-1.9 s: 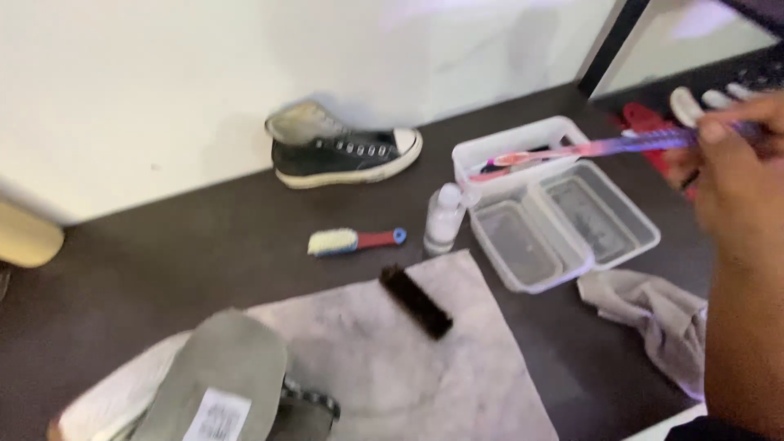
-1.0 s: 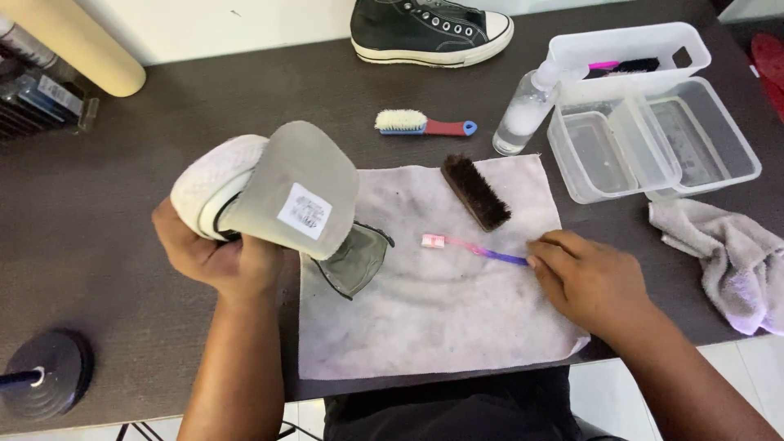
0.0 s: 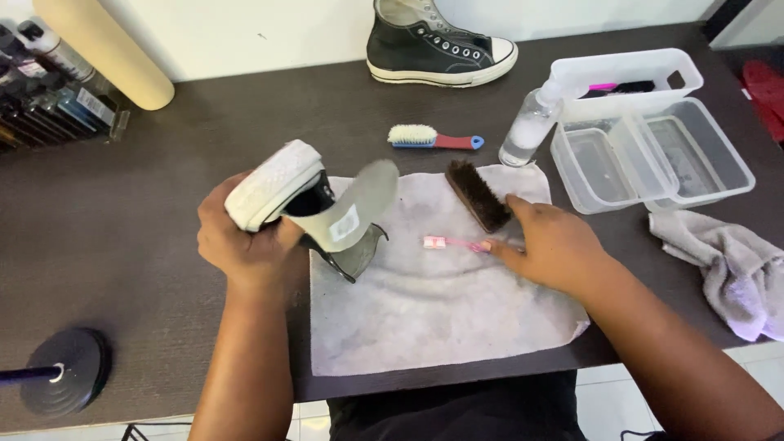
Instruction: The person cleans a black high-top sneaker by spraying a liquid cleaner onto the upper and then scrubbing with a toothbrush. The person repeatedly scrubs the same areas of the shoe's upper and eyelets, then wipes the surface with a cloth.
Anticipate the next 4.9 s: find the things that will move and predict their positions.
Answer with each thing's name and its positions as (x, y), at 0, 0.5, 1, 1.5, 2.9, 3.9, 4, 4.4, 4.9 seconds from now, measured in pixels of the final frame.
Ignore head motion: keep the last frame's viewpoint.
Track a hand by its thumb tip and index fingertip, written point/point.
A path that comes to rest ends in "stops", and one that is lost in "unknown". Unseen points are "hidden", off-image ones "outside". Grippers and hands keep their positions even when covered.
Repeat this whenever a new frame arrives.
black high-top sneaker: (316, 211) (276, 201) (330, 219) (338, 212) (357, 198) (357, 188) (356, 190) (349, 196) (347, 195)
left hand: (304, 199)/(253, 186) (288, 157)/(256, 166) (334, 184)/(289, 160) (333, 170)/(286, 162) (353, 188)/(319, 148) (352, 185)/(317, 146) (349, 186)/(315, 145) (344, 192)/(307, 153) (344, 192)/(303, 150)
right hand: (489, 245)/(512, 199) (446, 250)/(465, 218) (364, 234)/(353, 215) (381, 218)/(351, 228) (516, 142)/(551, 95) (531, 158)/(551, 152) (488, 228)/(497, 219) (486, 252)/(493, 244) (484, 256)/(491, 248)

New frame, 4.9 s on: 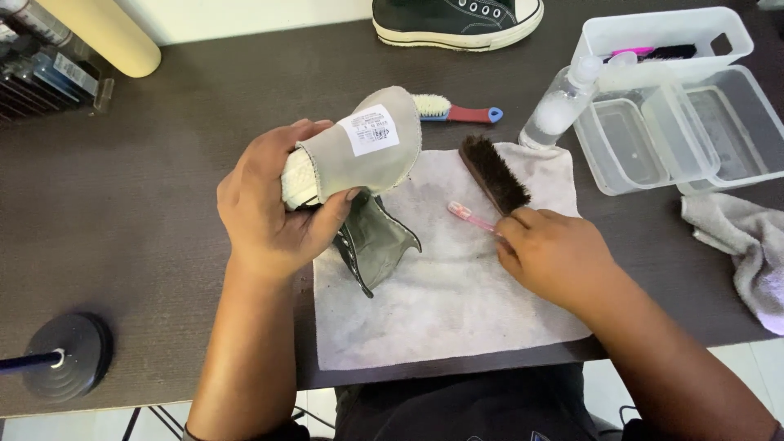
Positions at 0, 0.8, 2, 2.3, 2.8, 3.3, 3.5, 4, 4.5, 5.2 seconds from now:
black high-top sneaker: (355, 184) (359, 185) (369, 193) (368, 197) (369, 198) (369, 198) (368, 199) (369, 199) (364, 206) (364, 209)
pink and purple toothbrush: (488, 227) (506, 237) stops
clear plastic cleaner bottle: (560, 105) (555, 106) (516, 139) (514, 139) (514, 138) (510, 139) (510, 138) (514, 142) (550, 100) (544, 98)
left hand: (352, 181)/(303, 131) (353, 182)/(310, 141) (361, 196)/(324, 154) (364, 198)/(323, 155) (366, 200)/(323, 155) (364, 202)/(324, 156) (365, 201)/(322, 156) (366, 200)/(324, 156) (362, 201)/(320, 163) (361, 203)/(320, 165)
right hand: (501, 243)/(509, 233) (546, 122)/(584, 99) (527, 166)/(478, 158) (517, 160)/(474, 155) (521, 161)/(472, 157) (518, 165)/(468, 160) (515, 163)/(467, 160) (519, 161)/(489, 153) (537, 118)/(564, 63) (536, 113)/(572, 96)

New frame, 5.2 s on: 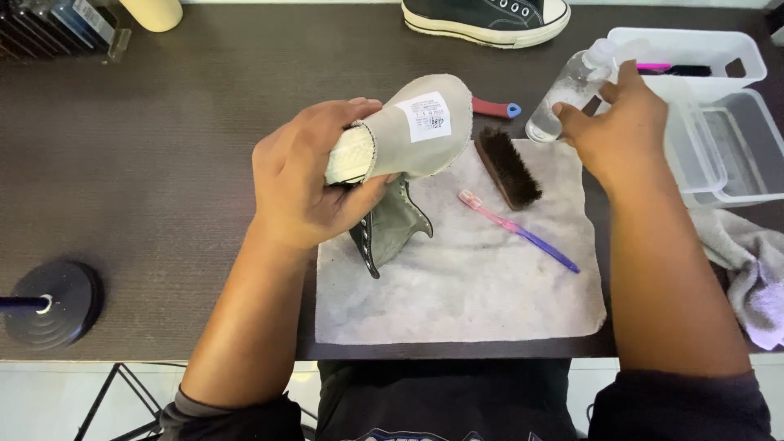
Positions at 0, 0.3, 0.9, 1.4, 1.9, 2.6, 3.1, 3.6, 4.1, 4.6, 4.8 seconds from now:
black high-top sneaker: (397, 167) (397, 164) (395, 169) (402, 169) (404, 168) (421, 152) (415, 173) (402, 185) (389, 181) (386, 186) (368, 194)
pink and purple toothbrush: (518, 229) (518, 229) (698, 154) (687, 149) (687, 158) (674, 170) (419, 228) hidden hidden hidden hidden
left hand: (394, 160)/(359, 114) (391, 162)/(360, 111) (381, 162)/(346, 119) (382, 165)/(345, 131) (386, 164)/(343, 134) (396, 149)/(378, 115) (404, 187)/(367, 155) (385, 201)/(352, 178) (376, 191)/(333, 164) (385, 214)/(332, 159) (332, 207)/(314, 171)
right hand: (560, 107)/(596, 93) (541, 222)/(561, 224) (697, 196)/(707, 172) (714, 179)/(698, 178) (713, 177)/(697, 172) (707, 209)/(684, 181) (461, 273)/(420, 230) (432, 267)/(409, 227) (436, 266)/(421, 246) (439, 259)/(428, 254) (455, 266)/(430, 244)

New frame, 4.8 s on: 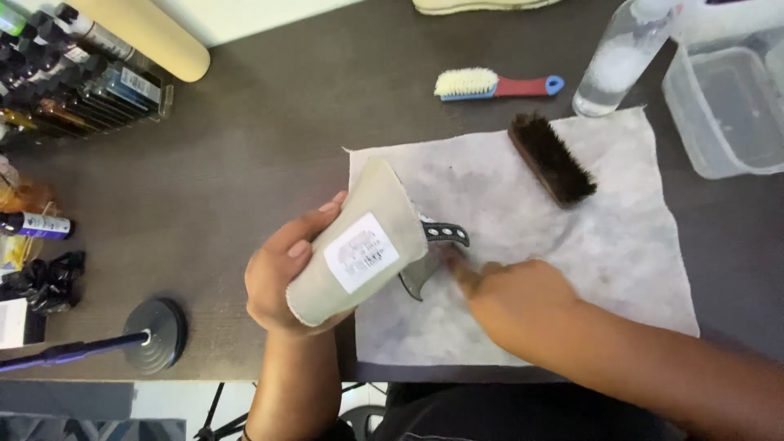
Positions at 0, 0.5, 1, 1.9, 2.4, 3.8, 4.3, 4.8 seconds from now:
black high-top sneaker: (371, 243) (376, 242) (377, 237) (385, 204) (389, 185) (369, 192) (358, 198) (354, 198)
pink and purple toothbrush: hidden hidden hidden hidden (424, 236) (405, 239) hidden hidden
left hand: (335, 261)/(312, 229) (378, 254)/(310, 251) (370, 261)/(315, 244) (380, 232)/(314, 197) (379, 219)/(315, 170) (350, 228)/(289, 189) (345, 237)/(279, 203) (339, 239)/(275, 207)
right hand: (491, 294)/(462, 270) (472, 295)/(456, 284) (486, 326)/(447, 271) (478, 306)/(433, 239) (505, 306)/(459, 252) (459, 287)/(455, 291) (456, 266)/(430, 222) (463, 269)/(467, 278)

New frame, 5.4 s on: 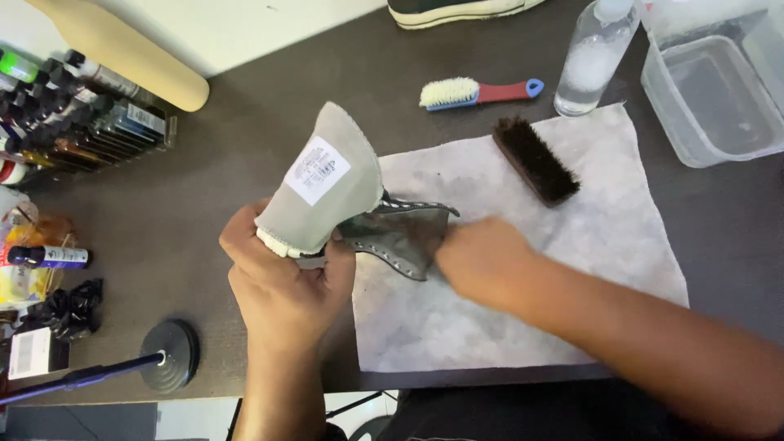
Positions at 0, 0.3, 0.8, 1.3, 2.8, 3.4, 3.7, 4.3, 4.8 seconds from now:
black high-top sneaker: (343, 202) (352, 199) (346, 210) (347, 227) (345, 270) (341, 273) (332, 275) (333, 275) (327, 274)
left hand: (332, 238)/(267, 215) (337, 237)/(276, 212) (338, 247)/(273, 227) (335, 261)/(271, 243) (333, 291)/(271, 299) (315, 285)/(275, 303) (320, 277)/(279, 296) (314, 297)/(278, 298) (305, 299)/(277, 293)
right hand: (464, 264)/(464, 269) (464, 261)/(422, 226) (468, 246)/(432, 217) (467, 269)/(468, 279) (426, 306)/(391, 273) (425, 297)/(409, 276) (427, 301)/(410, 278) (426, 291)/(404, 263) (442, 275)/(439, 269)

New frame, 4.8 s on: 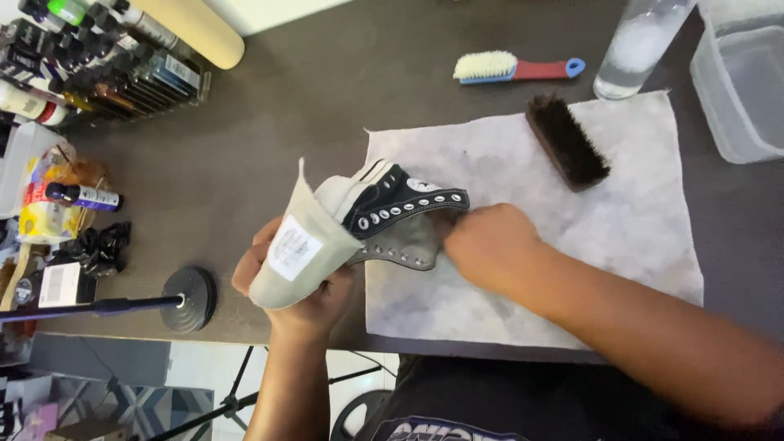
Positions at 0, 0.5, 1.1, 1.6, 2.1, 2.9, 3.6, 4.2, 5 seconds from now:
black high-top sneaker: (347, 228) (349, 232) (345, 232) (352, 234) (350, 231) (351, 203) (350, 206) (357, 196) (371, 223)
pink and purple toothbrush: hidden hidden hidden hidden hidden (673, 146) outside (503, 248) hidden
left hand: (323, 250)/(298, 239) (344, 255)/(299, 249) (328, 247)/(294, 245) (359, 249)/(296, 252) (335, 241)/(296, 247) (337, 241)/(284, 201) (336, 241)/(269, 212) (344, 233)/(286, 200) (360, 255)/(324, 247)
right hand: (458, 247)/(455, 241) (446, 265)/(430, 240) (437, 277)/(433, 261) (454, 252)/(458, 255) (448, 253)/(430, 237) (748, 205)/(699, 151) outside (561, 291)/(516, 244) (455, 254)/(455, 253)

